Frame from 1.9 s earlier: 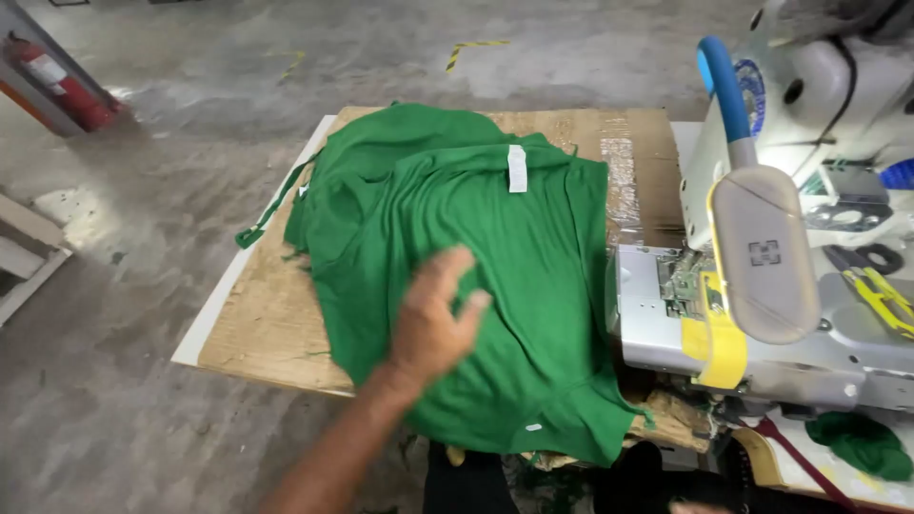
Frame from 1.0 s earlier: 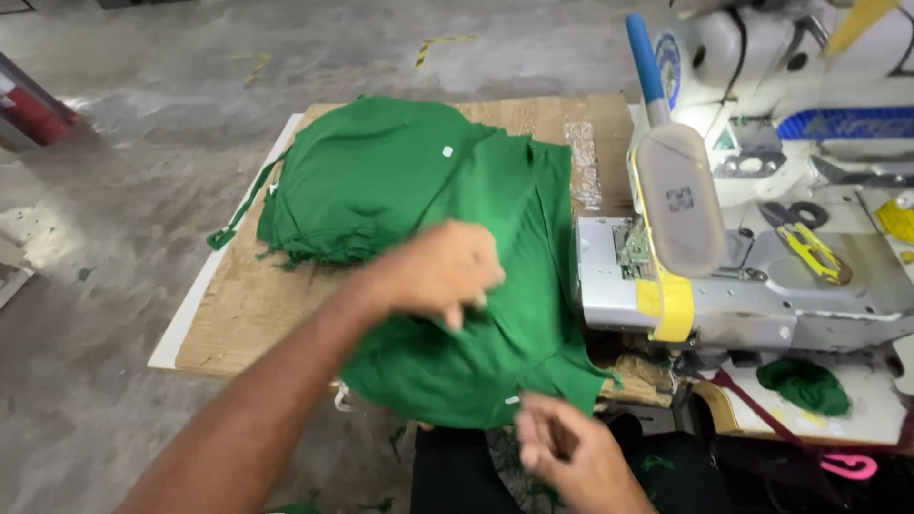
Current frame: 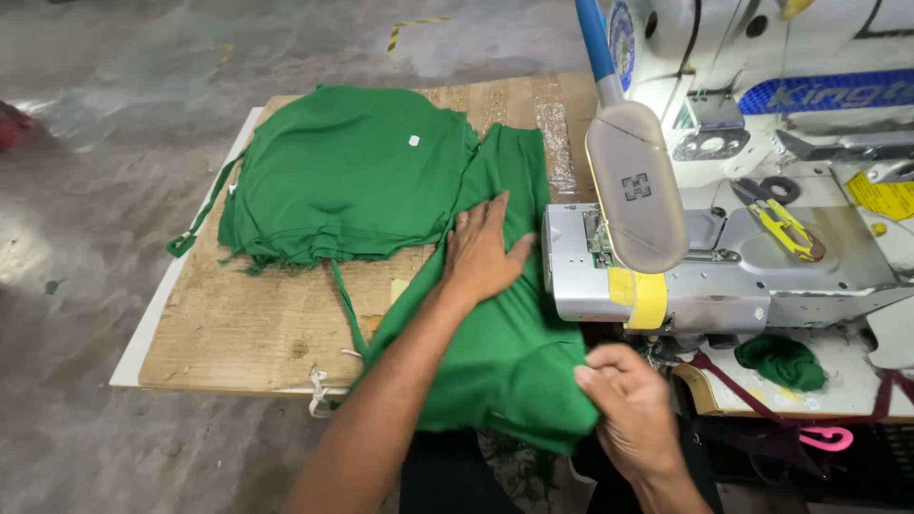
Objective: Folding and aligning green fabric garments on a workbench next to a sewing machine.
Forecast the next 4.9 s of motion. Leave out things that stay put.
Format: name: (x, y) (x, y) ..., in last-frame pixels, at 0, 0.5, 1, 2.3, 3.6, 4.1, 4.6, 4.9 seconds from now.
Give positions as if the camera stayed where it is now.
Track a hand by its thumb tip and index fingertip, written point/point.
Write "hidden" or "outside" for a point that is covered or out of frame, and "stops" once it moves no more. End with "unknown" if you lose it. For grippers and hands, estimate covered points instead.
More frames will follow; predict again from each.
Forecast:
green T-shirt: (486, 307) (488, 295) (493, 313) (500, 319) (495, 315) (538, 311) (534, 305) (545, 305)
left hand: (526, 241)/(502, 197) (585, 440)/(579, 393) (558, 473)/(549, 455) (495, 437)/(490, 416) (475, 374)/(491, 360) (576, 200)/(579, 192) (585, 187)/(579, 188) (546, 267)/(500, 208)
right hand: (578, 374)/(587, 366) (579, 428)/(592, 422) (590, 459)/(617, 456) (617, 429)/(600, 447) (565, 439)/(553, 426) (636, 319)/(637, 335) (634, 310)/(638, 337) (635, 308)/(640, 331)

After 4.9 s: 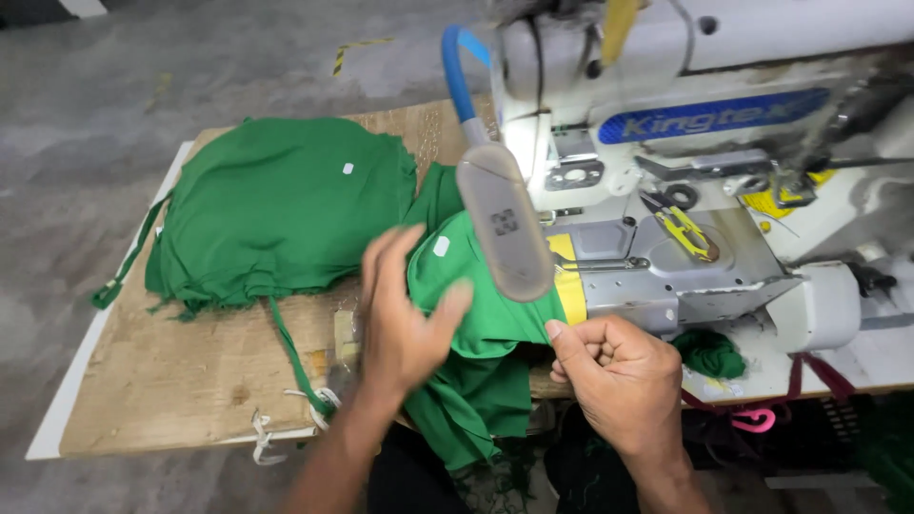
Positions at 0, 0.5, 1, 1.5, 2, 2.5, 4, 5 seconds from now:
green T-shirt: (471, 328) (387, 337) (409, 294) (392, 302) (383, 319) (381, 302) (353, 281) (370, 282)
left hand: (469, 290)/(421, 235) (256, 357)/(266, 325) (310, 340)/(327, 314) (279, 342)/(285, 320) (268, 330)/(281, 305) (502, 380)/(475, 388) (493, 325)/(464, 322) (466, 340)/(470, 354)
right hand: (555, 323)/(563, 345) (524, 397)/(554, 408) (511, 389)/(522, 368) (453, 359)/(479, 325) (523, 399)/(525, 390) (550, 421)/(550, 406) (529, 368)/(530, 361) (531, 370)/(531, 375)

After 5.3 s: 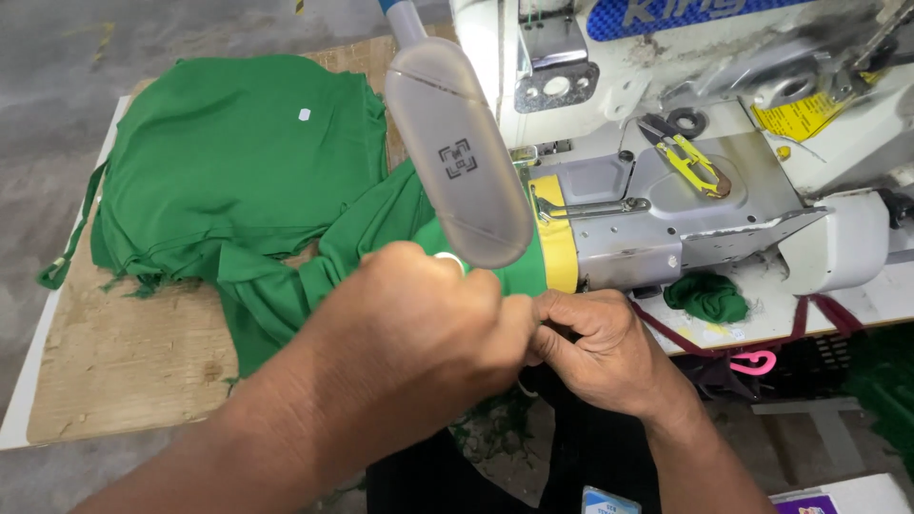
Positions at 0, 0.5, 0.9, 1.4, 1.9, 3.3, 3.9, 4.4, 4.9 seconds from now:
green T-shirt: (350, 250) (368, 276) (352, 253) (349, 247) (342, 264) (355, 331) (336, 324) (128, 394) outside
left hand: (490, 324)/(475, 352) (532, 302)/(498, 328) (470, 249)/(482, 263) (459, 252)/(469, 273) (468, 244)/(480, 232) (321, 333)/(311, 313) (251, 309)/(230, 275) unknown
right hand: (520, 331)/(527, 345) (531, 320)/(526, 330) (527, 283)/(518, 266) (528, 278)/(522, 266) (525, 389)/(518, 369) (538, 405)/(533, 409) (482, 447)/(474, 396) (429, 440)/(429, 409) outside

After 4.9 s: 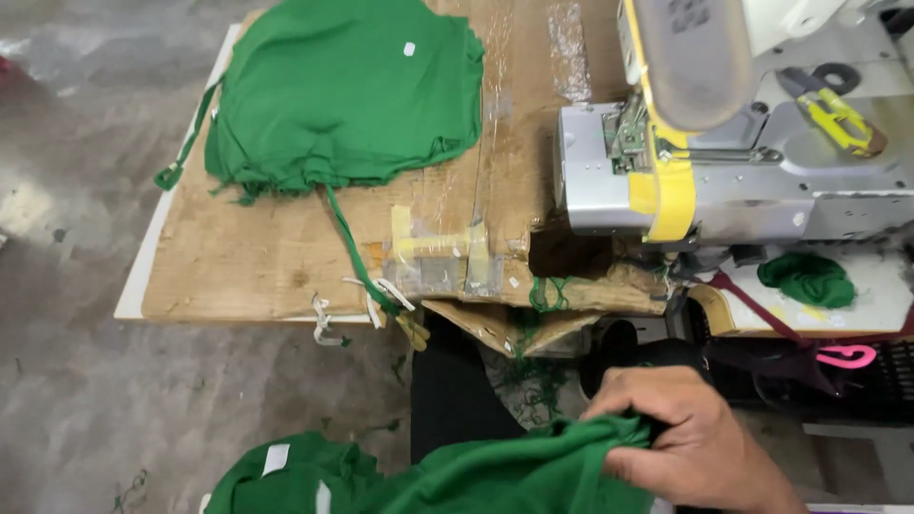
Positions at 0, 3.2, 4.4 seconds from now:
green T-shirt: (500, 478) (436, 220) (432, 209)
left hand: (332, 472)/(382, 472) (546, 378)/(573, 361) (507, 348)/(504, 368)
right hand: (585, 445)/(582, 432) (615, 387)/(617, 376) (611, 377)/(603, 368)

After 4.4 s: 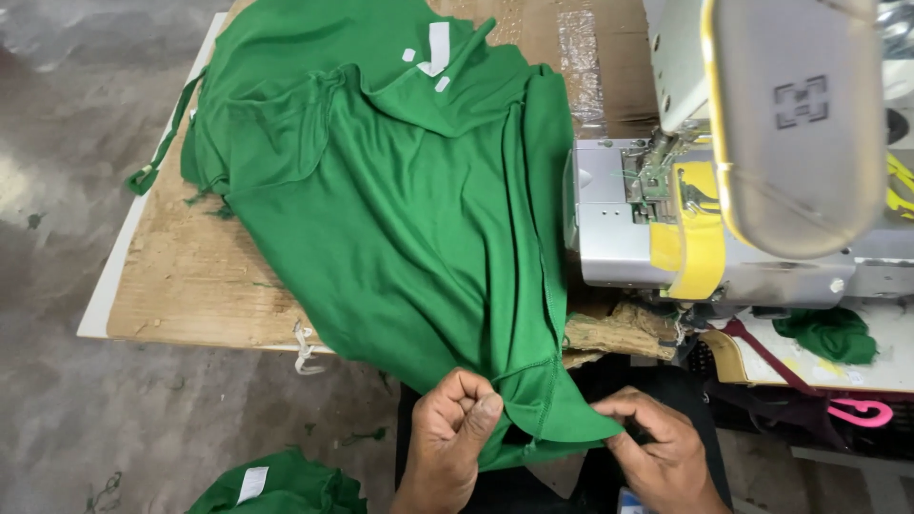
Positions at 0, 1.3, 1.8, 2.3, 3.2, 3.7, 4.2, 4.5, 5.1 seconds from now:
green T-shirt: (421, 236) (412, 227) (402, 250) (432, 204) (418, 154) (418, 164) (421, 183) (432, 189) (391, 196)
left hand: (496, 396)/(492, 415) (514, 406)/(501, 397) (474, 416)/(479, 407) (601, 202)/(610, 196) (611, 130)/(616, 110) (390, 252)/(325, 200) (354, 247)/(332, 227) (234, 144)/(228, 134) (622, 297)/(578, 292)
right hand: (604, 422)/(595, 409) (541, 414)/(562, 386) (587, 411)/(581, 389) (661, 344)/(649, 329) (670, 274)/(671, 314) (674, 286)/(690, 252) (617, 340)/(636, 348) (614, 366)/(642, 377) (632, 353)/(628, 296)

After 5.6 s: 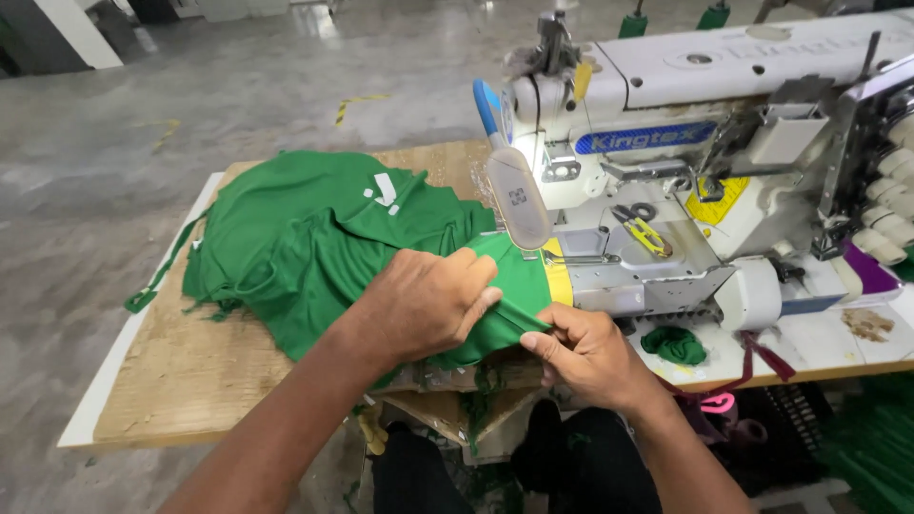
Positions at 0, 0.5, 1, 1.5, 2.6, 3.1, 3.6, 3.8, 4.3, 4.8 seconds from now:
green T-shirt: (350, 264) (387, 250) (383, 244) (386, 249) (387, 263) (379, 252) (384, 261) (378, 257) (365, 269) (362, 266)
left hand: (493, 297)/(473, 291) (514, 326)/(488, 319) (489, 327)/(474, 320) (509, 323)/(488, 332) (497, 276)/(498, 297) (491, 255)/(487, 261) (483, 276)/(502, 279) (480, 277)/(492, 282) (472, 274)/(474, 282) (477, 295)/(480, 284)
right hand: (528, 339)/(530, 351) (523, 346)/(531, 356) (522, 344)/(523, 354) (520, 341)/(525, 356) (540, 300)/(531, 287) (548, 254)/(536, 247) (552, 295)/(565, 320) (552, 292)/(572, 322) (545, 295)/(554, 315) (517, 442)/(513, 420)

